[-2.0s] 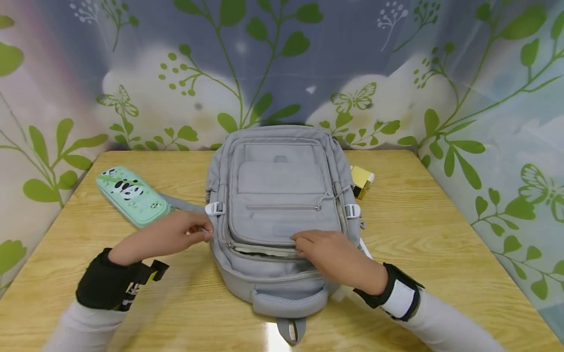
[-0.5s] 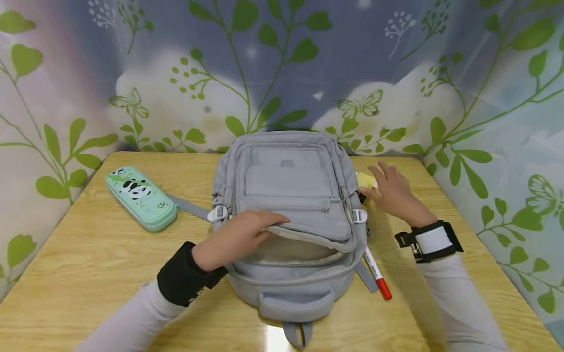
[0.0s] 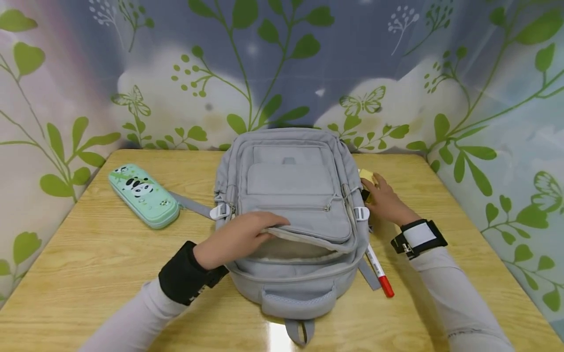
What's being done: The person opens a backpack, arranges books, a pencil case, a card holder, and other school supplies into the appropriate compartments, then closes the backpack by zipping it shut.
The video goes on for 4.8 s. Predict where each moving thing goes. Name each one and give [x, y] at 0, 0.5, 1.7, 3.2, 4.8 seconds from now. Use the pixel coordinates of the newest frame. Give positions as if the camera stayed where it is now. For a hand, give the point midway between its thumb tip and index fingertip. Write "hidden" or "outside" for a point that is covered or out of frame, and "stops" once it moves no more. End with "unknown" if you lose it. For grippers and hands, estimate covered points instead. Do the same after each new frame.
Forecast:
yellow bottle with black label: [368, 179] [368, 179] [334, 222] hidden hidden
left hand: [284, 228] [283, 230] [283, 195] [282, 186] [181, 194]
right hand: [358, 190] [356, 185] [333, 213] unknown

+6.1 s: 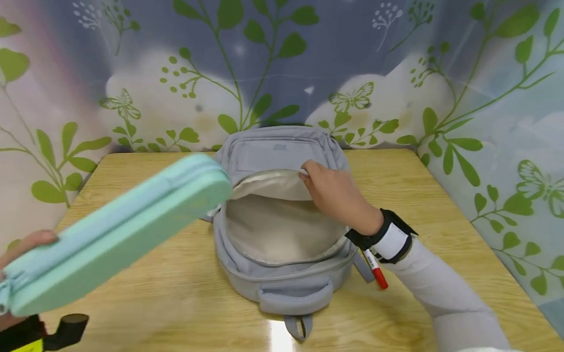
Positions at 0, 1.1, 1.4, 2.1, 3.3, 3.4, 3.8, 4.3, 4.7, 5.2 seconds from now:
mint green panda pencil case: hidden [280, 213] [282, 206] [262, 210] hidden hidden hidden hidden hidden hidden
right hand: [302, 177] [302, 180] [301, 185] [301, 193] [260, 201] [257, 198] [254, 199] [256, 199] [261, 230] [271, 272]

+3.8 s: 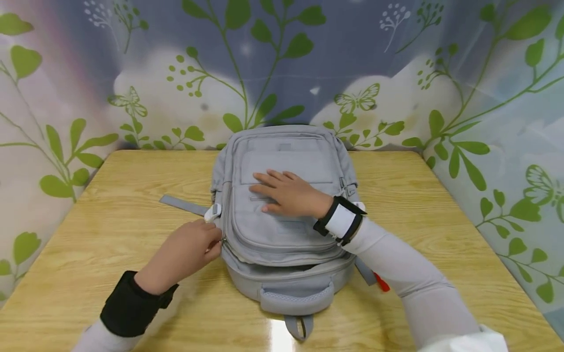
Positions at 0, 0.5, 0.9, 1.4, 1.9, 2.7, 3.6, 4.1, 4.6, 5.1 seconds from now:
left hand: [221, 242] [259, 270] [260, 279] [269, 271] [264, 251] [259, 252] [259, 254] [265, 224] [302, 189] unknown
right hand: [258, 198] [259, 198] [264, 229] [274, 271] [285, 276] [362, 224] [352, 178] [341, 191] [347, 197] [351, 220]

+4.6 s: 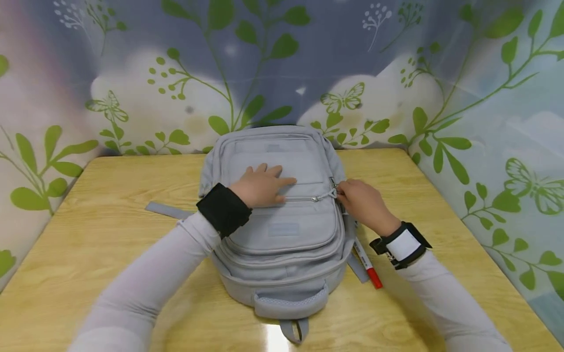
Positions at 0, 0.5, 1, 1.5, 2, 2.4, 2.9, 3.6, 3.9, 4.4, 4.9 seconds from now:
right hand: [336, 197] [341, 220] [321, 257] [297, 259] [297, 241] [297, 236] [293, 234] [293, 234] [296, 239] [312, 202] [353, 219]

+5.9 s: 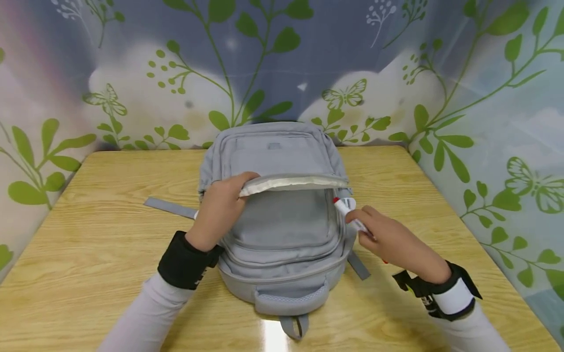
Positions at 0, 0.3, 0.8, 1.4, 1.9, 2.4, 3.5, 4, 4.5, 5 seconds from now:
white marker with red cap: [358, 224] [271, 212] hidden hidden hidden hidden hidden hidden hidden hidden
left hand: [257, 183] [261, 187] [256, 186] [231, 192] [228, 196] [222, 201] [274, 261] [276, 263] [270, 243] [267, 243]
right hand: [347, 225] [288, 216] [286, 192] [292, 221] [271, 199] [271, 201] [271, 210] [279, 263] [289, 263] [325, 241]

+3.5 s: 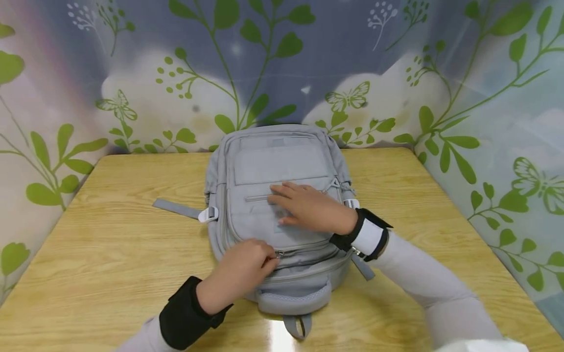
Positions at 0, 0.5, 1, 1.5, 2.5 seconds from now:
left hand: [277, 260] [278, 263] [273, 243] [270, 243] unknown
right hand: [274, 211] [282, 262] [291, 262] [327, 242] unknown

